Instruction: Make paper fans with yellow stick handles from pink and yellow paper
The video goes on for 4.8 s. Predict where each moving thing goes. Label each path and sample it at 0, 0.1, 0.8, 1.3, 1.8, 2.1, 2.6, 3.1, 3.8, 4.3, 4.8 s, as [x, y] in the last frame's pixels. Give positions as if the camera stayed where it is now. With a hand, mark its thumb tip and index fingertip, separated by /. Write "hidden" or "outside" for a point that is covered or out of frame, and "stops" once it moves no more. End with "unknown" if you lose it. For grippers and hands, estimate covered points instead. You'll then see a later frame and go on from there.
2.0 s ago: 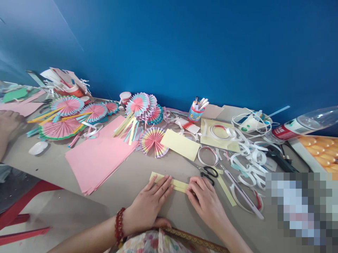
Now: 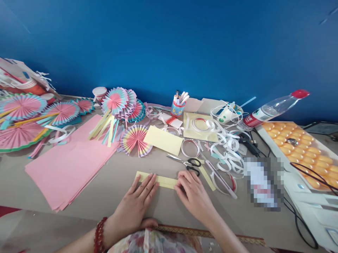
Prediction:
narrow folded yellow paper strip: [160, 181] [160, 181] [160, 181] [159, 180] [159, 180] [157, 180] [149, 179] [157, 180] [161, 184] [160, 184] [165, 179]
left hand: [159, 225]/[161, 184] [159, 226]/[161, 184] [159, 226]/[161, 184] [158, 226]/[161, 185] [159, 227]/[161, 185] [155, 222]/[157, 182] [142, 206]/[139, 175] [150, 218]/[155, 182] [138, 207]/[142, 178] [159, 199]/[162, 177] [154, 187]/[163, 184]
right hand: [179, 184]/[179, 190] [180, 184]/[179, 189] [179, 185]/[174, 186] [187, 192]/[174, 188] [177, 201]/[168, 186] [169, 198]/[163, 184] [169, 198]/[163, 184] [170, 197]/[163, 183] [190, 199]/[185, 185] [166, 218]/[160, 206] [173, 186]/[169, 180]

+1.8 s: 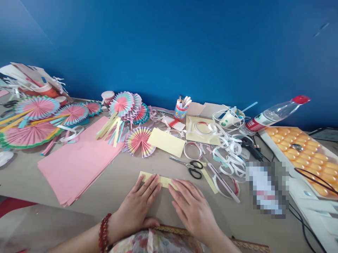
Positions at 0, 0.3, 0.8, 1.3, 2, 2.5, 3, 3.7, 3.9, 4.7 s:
narrow folded yellow paper strip: [162, 181] [160, 181] [153, 179] [160, 180] [164, 185] [163, 184] [167, 180] [163, 180] stops
left hand: [161, 227]/[163, 185] [157, 221]/[160, 183] [145, 205]/[143, 174] [153, 217]/[158, 183] [141, 206]/[145, 178] [161, 199]/[165, 178] [157, 187]/[166, 184] [152, 182]/[154, 183] [151, 183]/[153, 184] [150, 181]/[147, 185]
right hand: [179, 201]/[170, 186] [172, 199]/[166, 185] [171, 199]/[165, 185] [172, 198]/[166, 183] [193, 200]/[187, 186] [168, 218]/[162, 207] [176, 188]/[172, 181] [173, 185]/[171, 186] [175, 186]/[171, 186] [176, 182]/[175, 186]

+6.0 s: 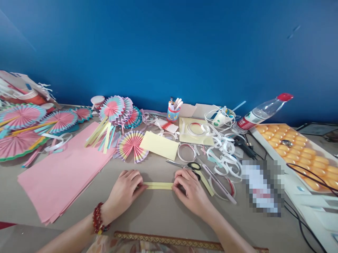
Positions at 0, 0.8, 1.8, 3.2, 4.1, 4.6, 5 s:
narrow folded yellow paper strip: [158, 186] [159, 185] [149, 186] [150, 185] [154, 186] stops
left hand: [146, 183]/[139, 188] [145, 182]/[139, 187] [136, 182]/[133, 187] [125, 188]/[146, 183] [141, 228]/[150, 190] [144, 239]/[155, 189] [145, 238]/[156, 189]
right hand: [177, 184]/[178, 189] [177, 184]/[178, 188] [171, 191]/[157, 188] [174, 190]/[158, 189] [171, 191]/[158, 189] [175, 194]/[166, 189] [186, 194]/[175, 185]

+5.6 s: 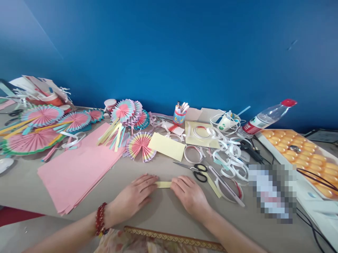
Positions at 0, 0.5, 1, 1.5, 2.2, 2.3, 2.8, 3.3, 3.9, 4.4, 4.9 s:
narrow folded yellow paper strip: [163, 184] [162, 183] [163, 184] [162, 185] [167, 175] [167, 173] [170, 166] [165, 177] [165, 183] [135, 146] [161, 145]
rectangular yellow paper sheet: [167, 147] [167, 147] [167, 147] [167, 147] [167, 147] [167, 147] [167, 147] [167, 147] [167, 147] [166, 146] [191, 129]
left hand: [152, 197]/[160, 187] [149, 179]/[150, 185] [146, 179]/[150, 184] [152, 183]/[152, 187] [165, 180]/[161, 186] [167, 181]/[161, 187] [127, 167]/[127, 171] [159, 180]/[158, 187] [152, 185]/[147, 194] [124, 155]/[122, 166] [146, 148]/[146, 152]
right hand: [175, 187]/[172, 188] [175, 180]/[176, 185] [179, 181]/[177, 184] [179, 182]/[174, 185] [173, 179]/[174, 186] [173, 180]/[175, 187] [189, 173]/[187, 179] [205, 177]/[205, 183] [183, 187]/[187, 194] [174, 158]/[174, 153] [202, 136]/[197, 136]

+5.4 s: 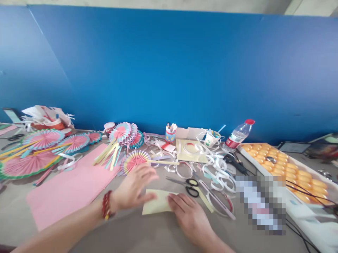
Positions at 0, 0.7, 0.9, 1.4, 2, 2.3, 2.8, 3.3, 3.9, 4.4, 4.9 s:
rectangular yellow paper sheet: [161, 202] [159, 209] [159, 206] [159, 202] [161, 201] [160, 200] [161, 200] [163, 201] [164, 202] [162, 201] [160, 201]
left hand: [156, 190]/[159, 177] [143, 213]/[147, 216] [143, 211]/[145, 215] [144, 201]/[147, 197] outside/[166, 213] outside/[166, 209] outside/[165, 206] outside/[165, 208] outside/[164, 209] outside/[164, 208] [137, 232]/[146, 201]
right hand: [176, 206]/[166, 197] [175, 222]/[169, 219] [177, 219]/[171, 219] [175, 205]/[175, 210] [176, 202]/[174, 206] [176, 201]/[174, 205] [175, 200]/[174, 204] [180, 200]/[178, 200] [182, 203]/[176, 200] [175, 221]/[167, 209] [186, 226]/[175, 212]

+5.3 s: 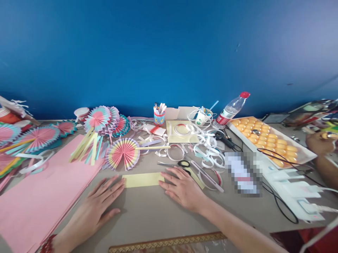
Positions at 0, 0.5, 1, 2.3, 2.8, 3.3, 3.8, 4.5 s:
left hand: [119, 208]/[127, 185] [113, 204]/[124, 186] [108, 202]/[121, 187] [136, 186]/[137, 188] [132, 188]/[131, 191] [132, 187]/[134, 185] [152, 232]/[152, 192] [152, 233]/[151, 191]
right hand: [167, 191]/[159, 184] [168, 191]/[160, 182] [169, 188]/[163, 181] [158, 183]/[157, 186] [161, 184]/[160, 187] [160, 180]/[155, 181] stops

